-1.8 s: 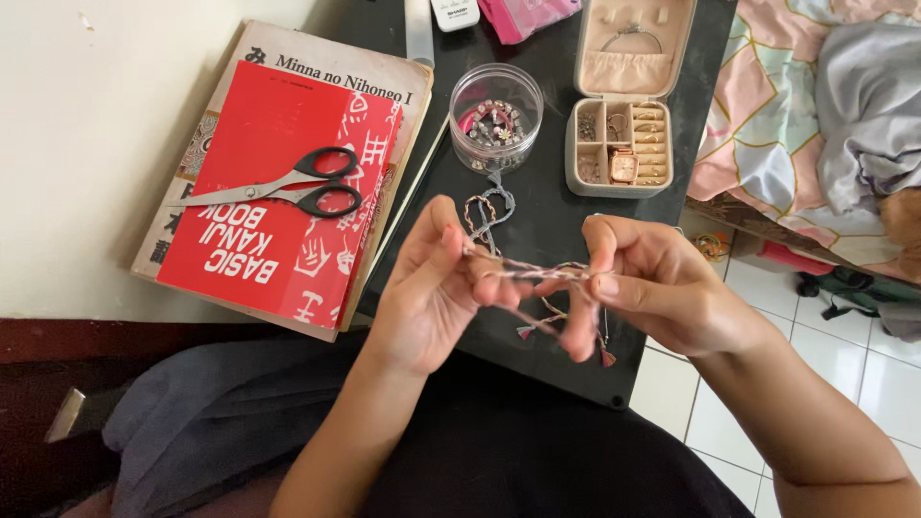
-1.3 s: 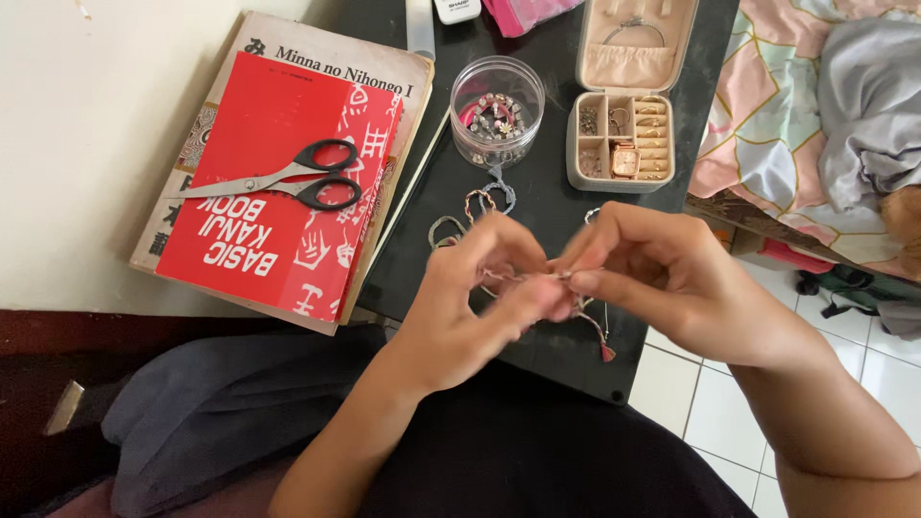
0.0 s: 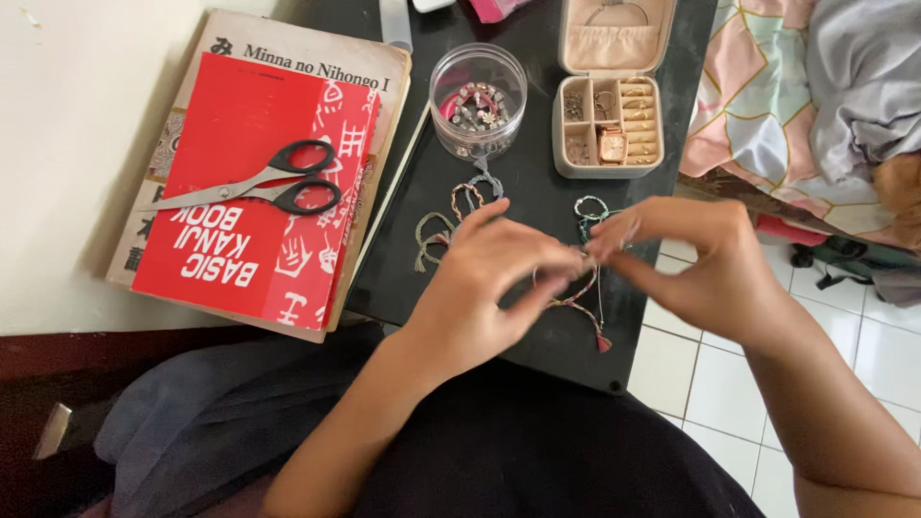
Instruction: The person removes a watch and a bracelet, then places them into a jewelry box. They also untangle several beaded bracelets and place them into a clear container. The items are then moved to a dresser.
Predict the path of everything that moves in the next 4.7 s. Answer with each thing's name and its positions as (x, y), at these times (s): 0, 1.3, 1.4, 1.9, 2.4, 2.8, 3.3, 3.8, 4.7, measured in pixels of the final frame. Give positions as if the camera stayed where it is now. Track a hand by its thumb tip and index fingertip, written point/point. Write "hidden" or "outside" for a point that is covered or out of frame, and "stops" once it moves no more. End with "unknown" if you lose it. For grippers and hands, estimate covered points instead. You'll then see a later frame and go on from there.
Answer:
pink braided tassel bracelet: (571, 276) (540, 350) stops
blue-gray cord bracelet: (488, 183) (470, 205) (468, 215) (496, 193) (504, 195) (509, 218) (519, 219) (510, 213) (505, 243)
left hand: (564, 293)/(575, 261) (476, 234)/(464, 202) (476, 224)/(460, 190) (429, 190)/(428, 166) (515, 226)/(507, 205) (513, 227)/(492, 210) (500, 213)/(499, 207) (485, 221)/(472, 220) (496, 234)/(466, 258)
right hand: (610, 256)/(603, 243) (488, 216)/(479, 205) (492, 210)/(478, 196) (553, 170)/(554, 155) (551, 183)/(531, 168) (536, 216)/(537, 202) (547, 188)/(550, 183) (568, 147)/(567, 114) (522, 242)/(528, 229)

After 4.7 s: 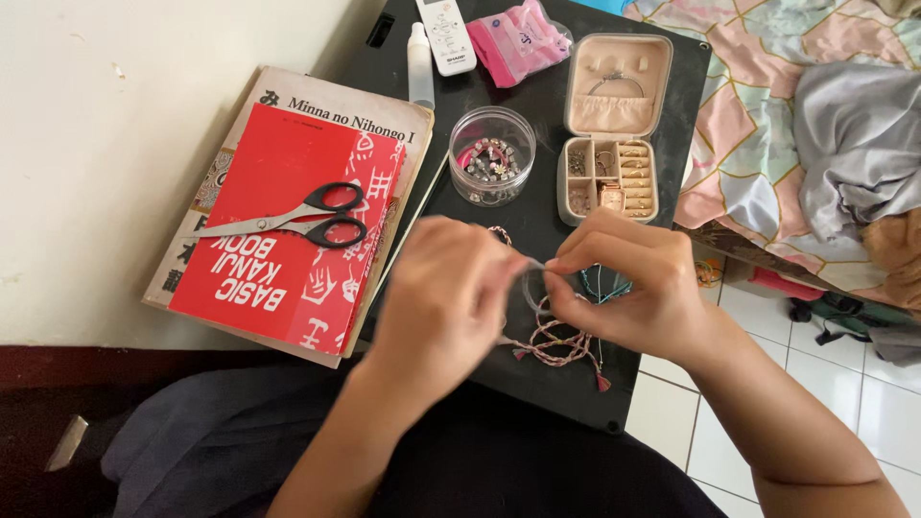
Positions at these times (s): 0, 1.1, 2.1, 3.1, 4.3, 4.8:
blue-gray cord bracelet: (535, 278) (585, 300) (574, 303) (557, 328) stops
yellow and pink twisted bracelet: (498, 235) (498, 235) (498, 235) (504, 251) (528, 262) (530, 276)
left hand: (528, 266)/(499, 279) (518, 263)/(495, 264) (557, 311)/(555, 311) (465, 281)/(467, 264) (514, 251)/(518, 241) (493, 258)/(486, 261)
right hand: (550, 280)/(558, 268) (592, 316)/(595, 307) (591, 302)/(579, 300) (514, 307)/(507, 293) (550, 253)/(541, 248) (610, 247)/(602, 251)

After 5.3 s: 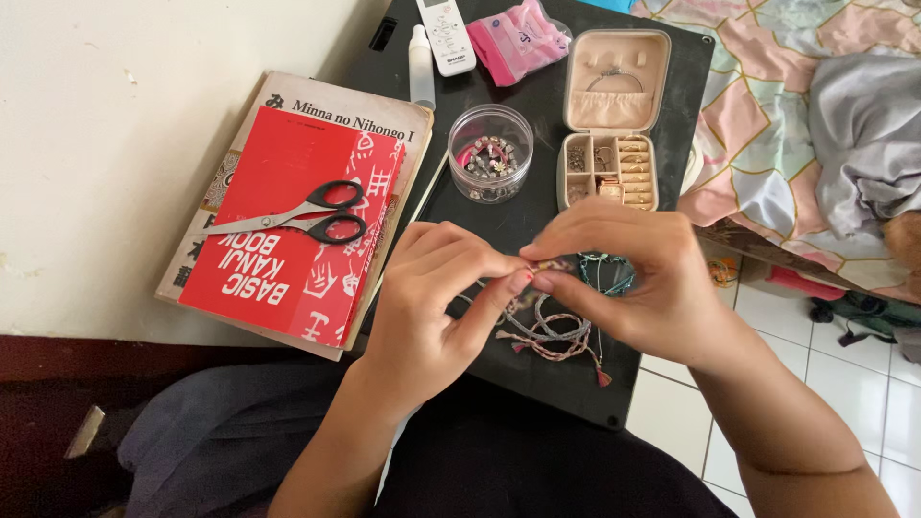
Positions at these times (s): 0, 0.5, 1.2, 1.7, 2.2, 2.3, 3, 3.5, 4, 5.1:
yellow and pink twisted bracelet: (532, 273) (547, 279) (581, 314) (603, 312) stops
olive green cord bracelet: (465, 293) (465, 293) (465, 293) (465, 293) (553, 230) (575, 230) (592, 260) (594, 267) (605, 264) (648, 292)
left hand: (524, 274)/(514, 275) (522, 270)/(506, 281) (528, 351)/(533, 321) (474, 247)/(475, 205) (543, 281)/(520, 203) (553, 274)/(532, 200) (583, 281)/(582, 269) (574, 285)/(574, 273) (587, 287)/(581, 242) (608, 315)/(607, 301)
right hand: (541, 280)/(533, 246) (570, 282)/(570, 277) (621, 370)/(597, 331) (540, 294)/(552, 281) (571, 246)/(576, 237) (585, 237)/(588, 230) (591, 291)/(606, 259) (622, 274)/(632, 274) (639, 274)/(651, 275) (701, 308)/(707, 302)

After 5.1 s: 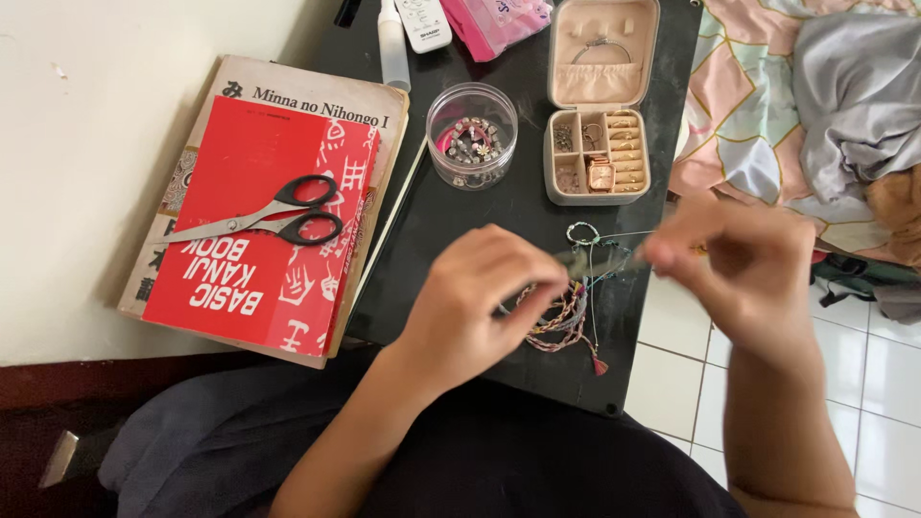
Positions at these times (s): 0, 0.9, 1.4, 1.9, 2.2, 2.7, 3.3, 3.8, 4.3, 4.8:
clear round plastic container: (471, 135) (471, 135) (471, 135) (471, 135) (471, 135) (471, 135) (471, 135) (471, 135) (445, 196) (436, 196)
bunch of braided bracelets: hidden (561, 321) (551, 287) (525, 261) (511, 252) (458, 206) (463, 220) (460, 160) (446, 190) (443, 196)
left hand: (559, 289)/(554, 277) (550, 288)/(552, 261) (552, 278)/(552, 253) (521, 247)/(525, 235) (474, 222)/(475, 204) (458, 197)/(425, 173) (478, 216)/(453, 186) (454, 223)/(421, 185) (461, 239)/(415, 192) (464, 252)/(438, 215)
right hand: (645, 255)/(649, 248) (562, 300)/(566, 294) (577, 256)/(566, 257) (546, 298)/(542, 264) (563, 271)/(559, 258) (575, 219)/(575, 208) (489, 251)/(421, 159) (477, 150)/(466, 137) (433, 167)/(434, 142) (487, 201)/(495, 175)

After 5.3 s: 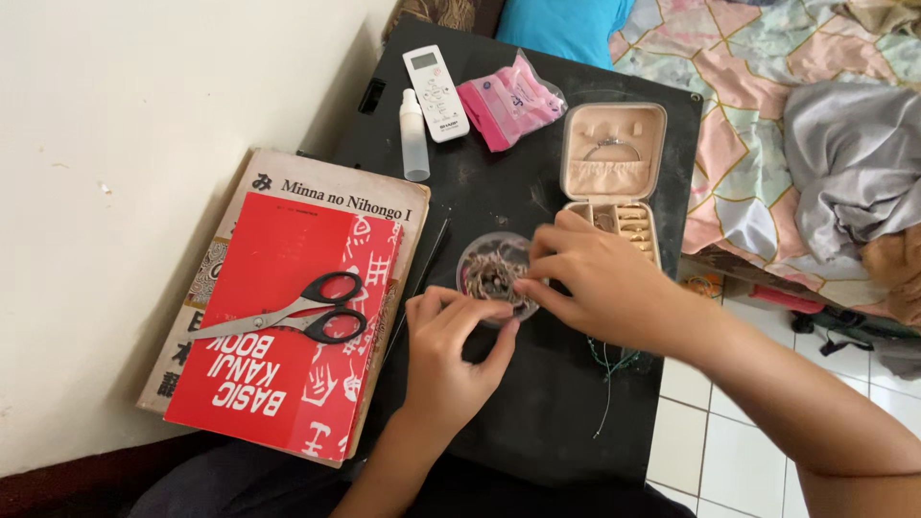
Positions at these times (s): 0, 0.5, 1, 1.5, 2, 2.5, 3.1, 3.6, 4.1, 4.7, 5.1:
clear round plastic container: (497, 276) (495, 282) (524, 300) (547, 323) (552, 329) (561, 339) (553, 315) (506, 300) (417, 290) (363, 276) (439, 302)
open jewelry box: (610, 196) (610, 196) (610, 196) (610, 196) (610, 196) (610, 196) (653, 199) (724, 205) (639, 235) (613, 293) (594, 374)
bunch of braided bracelets: (494, 276) (497, 285) (525, 305) (544, 327) (549, 333) (558, 342) (551, 317) (506, 304) (417, 292) (365, 278) (438, 305)
teal beaded bracelet: (613, 357) (613, 357) (615, 348) (599, 300) (564, 322) (566, 334) (554, 319) (517, 306) (409, 295) (359, 267) (428, 308)
left hand: (512, 325)/(507, 309) (515, 328)/(463, 249) (535, 352)/(501, 260) (544, 382)/(529, 273) (550, 391)/(538, 275) (557, 408)/(539, 275) (558, 377)/(532, 278) (533, 354)/(481, 272) (450, 339)/(387, 262) (387, 334)/(343, 238) (412, 363)/(447, 253)
right hand: (525, 293)/(541, 284) (599, 294)/(580, 261) (604, 362)/(604, 344) (622, 316)/(620, 295) (580, 338)/(582, 305) (598, 375)/(592, 331) (626, 296)/(674, 188) (641, 290)/(732, 208) (574, 334)/(661, 243) (528, 367)/(645, 315) (498, 399)/(623, 400)

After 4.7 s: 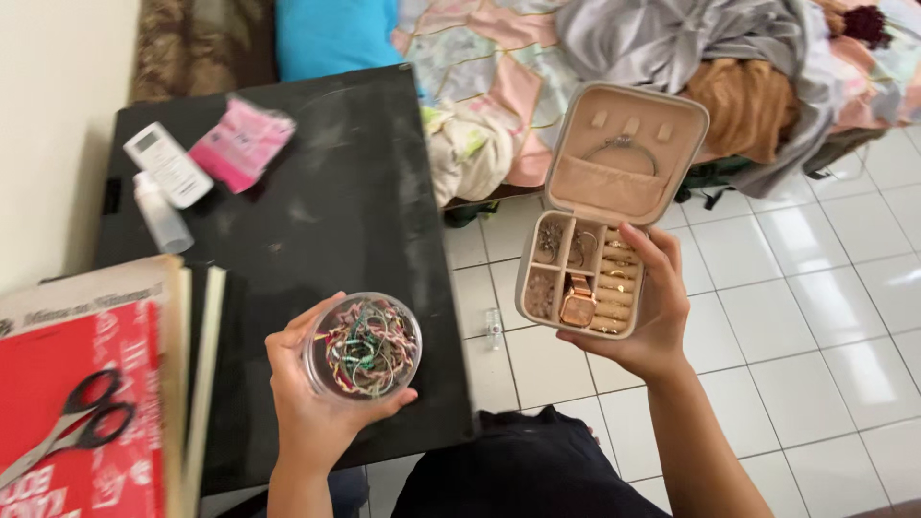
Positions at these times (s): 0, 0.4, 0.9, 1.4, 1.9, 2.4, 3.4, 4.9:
clear round plastic container: (363, 347) (444, 327) (524, 292) (654, 284) (796, 257) (819, 170) outside outside
open jewelry box: (604, 216) (631, 293) (698, 355) (917, 283) outside outside outside outside
bunch of braided bracelets: (366, 347) (447, 328) (523, 293) (653, 285) (796, 258) (819, 171) outside outside
teal beaded bracelet: (364, 335) (455, 328) (529, 288) (647, 283) (794, 253) (813, 171) outside outside
left hand: (417, 384)/(323, 323) (457, 395)/(426, 278) (523, 351)/(536, 243) (653, 334)/(670, 248) (795, 301)/(807, 227) (838, 207)/(818, 149) outside outside
right hand: (557, 332)/(624, 226) (549, 376)/(652, 306) (580, 404)/(703, 376) (736, 355)/(856, 308) (900, 353)/outside outside outside outside

